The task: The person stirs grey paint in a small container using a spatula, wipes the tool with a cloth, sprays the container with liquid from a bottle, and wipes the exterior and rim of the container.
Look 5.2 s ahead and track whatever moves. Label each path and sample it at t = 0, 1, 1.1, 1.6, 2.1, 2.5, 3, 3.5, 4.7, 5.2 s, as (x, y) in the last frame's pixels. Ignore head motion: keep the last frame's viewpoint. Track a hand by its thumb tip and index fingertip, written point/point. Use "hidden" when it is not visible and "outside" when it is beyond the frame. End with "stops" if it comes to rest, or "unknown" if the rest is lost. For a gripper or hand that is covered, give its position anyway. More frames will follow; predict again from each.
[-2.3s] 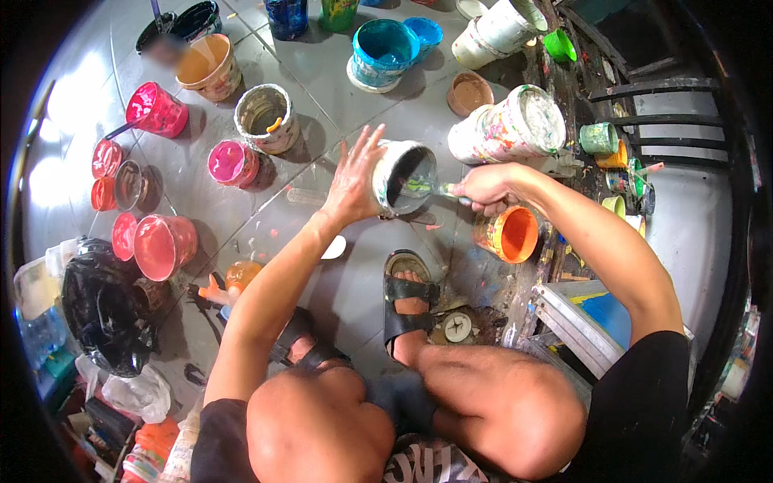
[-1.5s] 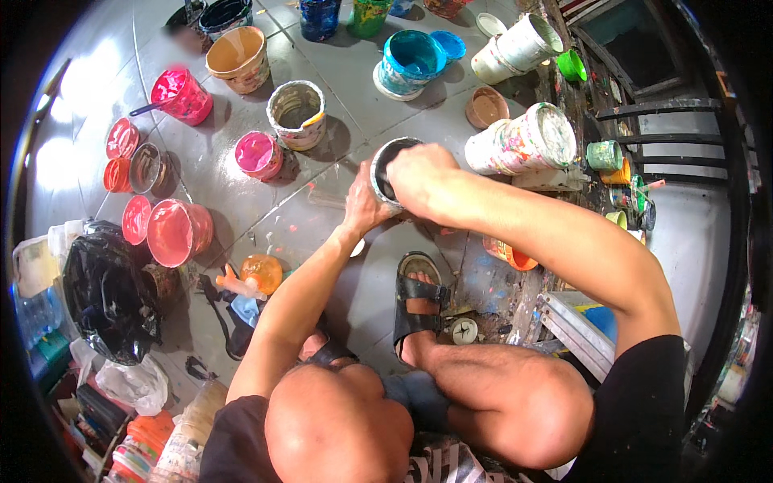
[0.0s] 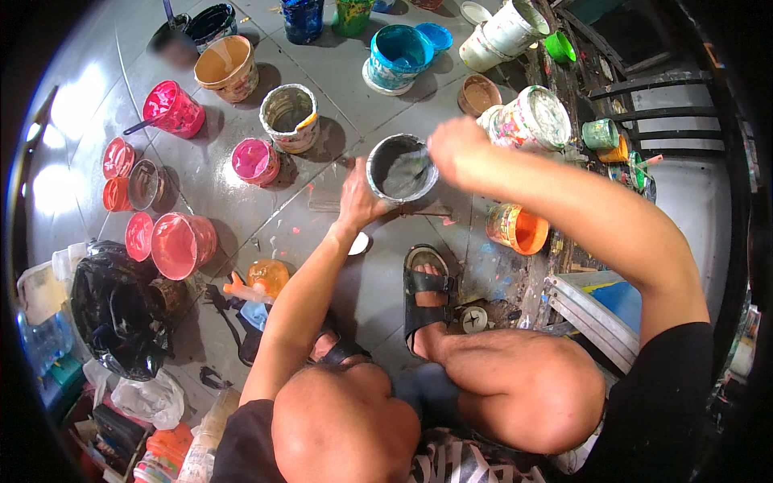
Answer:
green-handled spatula: (419, 158) (409, 188) (408, 191) (413, 166) (418, 141) (405, 144) (405, 160) (405, 176) (402, 146) (416, 166)
right hand: (427, 183)/(429, 180) (419, 183)/(422, 181) (425, 200)/(428, 197) (419, 189)/(426, 186) (438, 178)/(441, 178) (436, 161)/(438, 159) (421, 183)/(425, 179) (423, 176)/(429, 172) (422, 172)/(432, 168) (425, 187)/(430, 184)

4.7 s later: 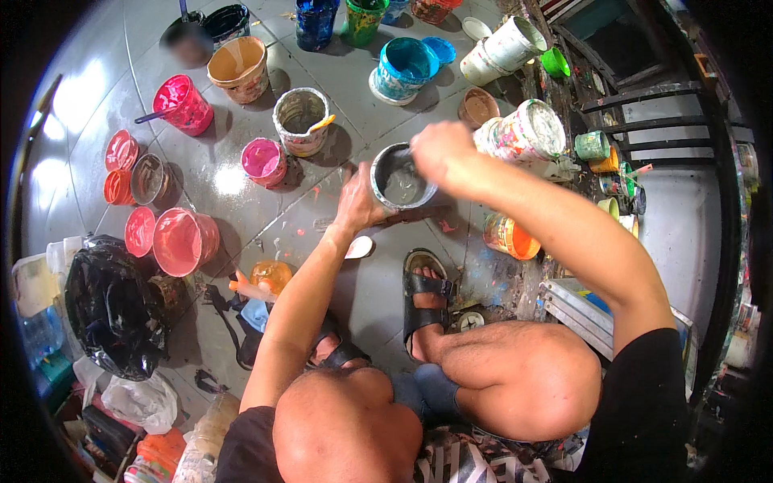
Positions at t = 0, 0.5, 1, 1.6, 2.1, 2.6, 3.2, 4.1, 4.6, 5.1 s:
white tub of grey paint: (402, 179) (402, 179) (394, 177) (399, 174) (394, 172) (394, 168) (390, 162) (400, 206) (405, 190) (395, 189)
green-handled spatula: (407, 152) (420, 172) (396, 180) (405, 159) (392, 197) (421, 166) (422, 185) (461, 217) (467, 171) (440, 207)
left hand: (405, 208)/(375, 166) (402, 210)/(372, 164) (402, 208)/(377, 160) (397, 207)/(370, 160) (393, 205)/(362, 161) (386, 203)/(356, 161) (388, 199)/(370, 139) (346, 168)/(391, 172) (358, 157)/(382, 154) (354, 160)/(377, 153)
right hand: (426, 177)/(435, 173) (429, 192)/(433, 189) (423, 185)/(430, 184) (432, 178)/(439, 178) (416, 212)/(422, 208) (443, 171)/(447, 172) (448, 197)/(444, 219) (486, 233)/(492, 234) (477, 198)/(488, 195) (454, 217)/(458, 222)

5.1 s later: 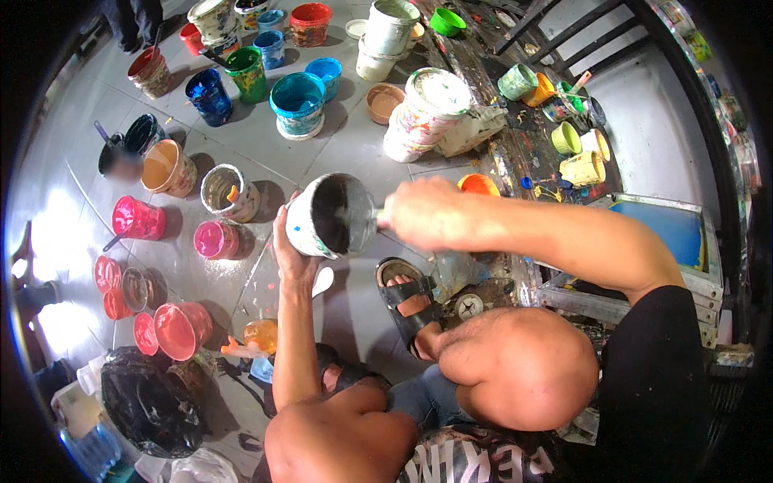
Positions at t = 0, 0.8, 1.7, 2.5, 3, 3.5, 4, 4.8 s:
white tub of grey paint: (330, 216) (325, 223) (324, 224) (319, 216) (331, 212) (332, 236) (330, 221) (340, 225)
green-handled spatula: (368, 217) (327, 185) (388, 214) (361, 210) (344, 162) (387, 237) (363, 244) (358, 210)
left hand: (281, 209)/(302, 192) (276, 221)/(294, 206) (277, 219)/(286, 193) (265, 220)/(310, 202) (280, 213)/(306, 197) (277, 222)/(292, 198) (269, 225)/(313, 200) (298, 221)/(327, 205)
right hand: (384, 221)/(395, 222) (365, 201)/(371, 197) (407, 216)/(431, 212) (405, 201)/(389, 184) (374, 153)/(383, 143) (411, 240)/(442, 251) (382, 242)/(393, 260) (392, 231)/(395, 229)

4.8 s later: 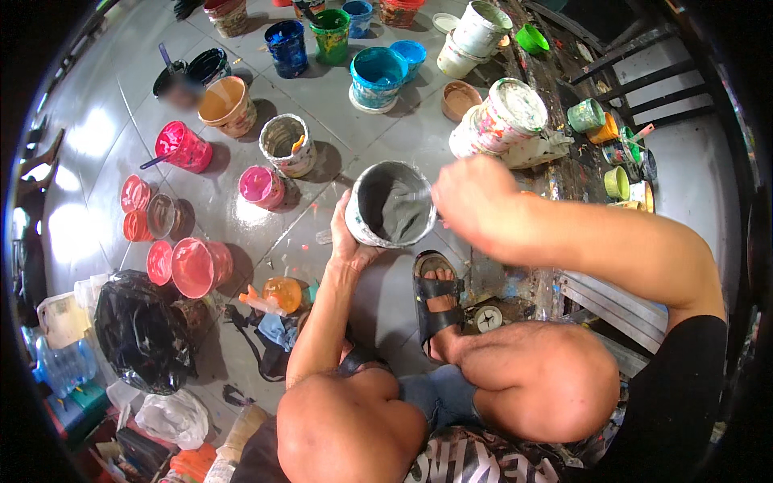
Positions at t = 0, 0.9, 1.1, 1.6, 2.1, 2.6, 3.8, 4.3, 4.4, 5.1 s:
white tub of grey paint: (390, 205) (384, 209) (392, 210) (380, 208) (371, 201) (367, 211) (373, 210) (381, 214) (370, 217) (357, 197)
green-handled spatula: (419, 194) (390, 230) (413, 174) (389, 204) (396, 158) (387, 249) (387, 212) (396, 186) (369, 198) (398, 197)
left hand: (349, 191)/(382, 182) (344, 193)/(376, 180) (346, 194)/(380, 184) (335, 194)/(369, 183) (323, 193)/(354, 183) (312, 192)/(343, 175) (324, 195)/(355, 181) (328, 199)/(360, 184) (329, 201)/(360, 187) (317, 196)/(350, 176)
right hand: (448, 223)/(450, 222) (434, 232)/(437, 231) (447, 212)/(449, 208) (431, 226)/(431, 223) (427, 174)/(445, 166) (406, 243)/(424, 267) (411, 225)/(437, 225) (432, 201)/(436, 200) (411, 226)/(413, 224) (454, 211)/(472, 203)

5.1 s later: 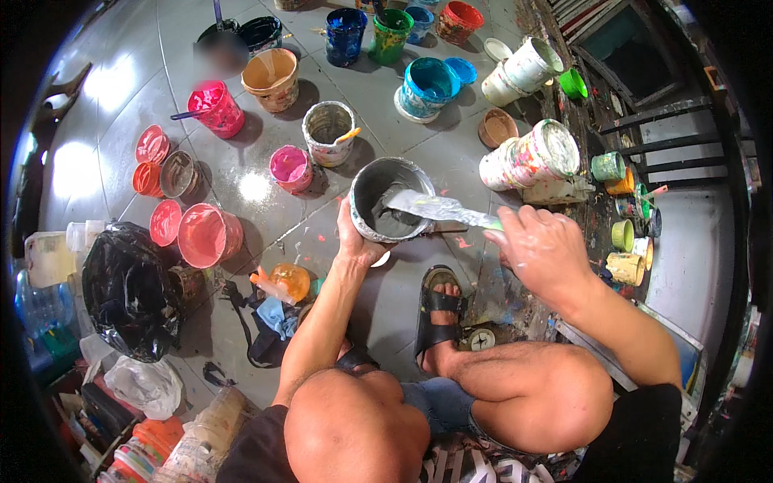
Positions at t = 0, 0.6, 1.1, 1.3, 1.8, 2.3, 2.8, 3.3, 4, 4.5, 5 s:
white tub of grey paint: (391, 200) (389, 199) (390, 205) (388, 206) (392, 209) (383, 207) (393, 216) (395, 208) (384, 202) (398, 202) (394, 204)
green-handled spatula: (443, 210) (446, 229) (474, 251) (479, 247) (451, 216) (444, 246) (490, 256) (436, 201) (462, 248) (480, 215) (416, 221)
left hand: (352, 190)/(389, 179) (348, 194)/(388, 185) (353, 194)/(388, 185) (354, 200)/(388, 189) (358, 197)/(388, 184) (346, 201)/(375, 184) (354, 203)/(382, 187) (365, 204)/(402, 195) (344, 197)/(376, 181) (357, 196)/(395, 187) (354, 197)/(391, 185)
right hand: (493, 234)/(510, 231) (490, 265)/(494, 243) (529, 283)/(533, 264) (537, 276)/(541, 261) (495, 254)/(494, 274) (477, 268)/(487, 291) (531, 271)/(544, 293) (475, 242)/(483, 233) (498, 280)/(504, 272) (500, 243)/(499, 229) (458, 255)/(466, 240)

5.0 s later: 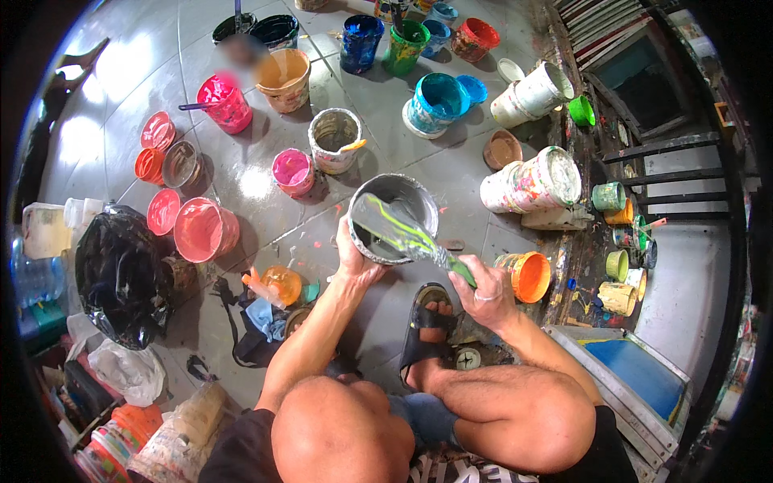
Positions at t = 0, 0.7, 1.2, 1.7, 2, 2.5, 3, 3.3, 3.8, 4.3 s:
green-handled spatula: (413, 238) (485, 272) (454, 227) (425, 257) (468, 266) (473, 224) (402, 198) (414, 243) (493, 254) (449, 257)
right hand: (452, 275)/(461, 261) (524, 301)/(527, 287) (484, 271)/(490, 257) (462, 285)/(473, 270) (506, 291)/(515, 278) (488, 259)/(490, 254) (444, 254)/(451, 250) (451, 284)/(456, 278) (526, 292)/(531, 299) (494, 289)/(497, 267)

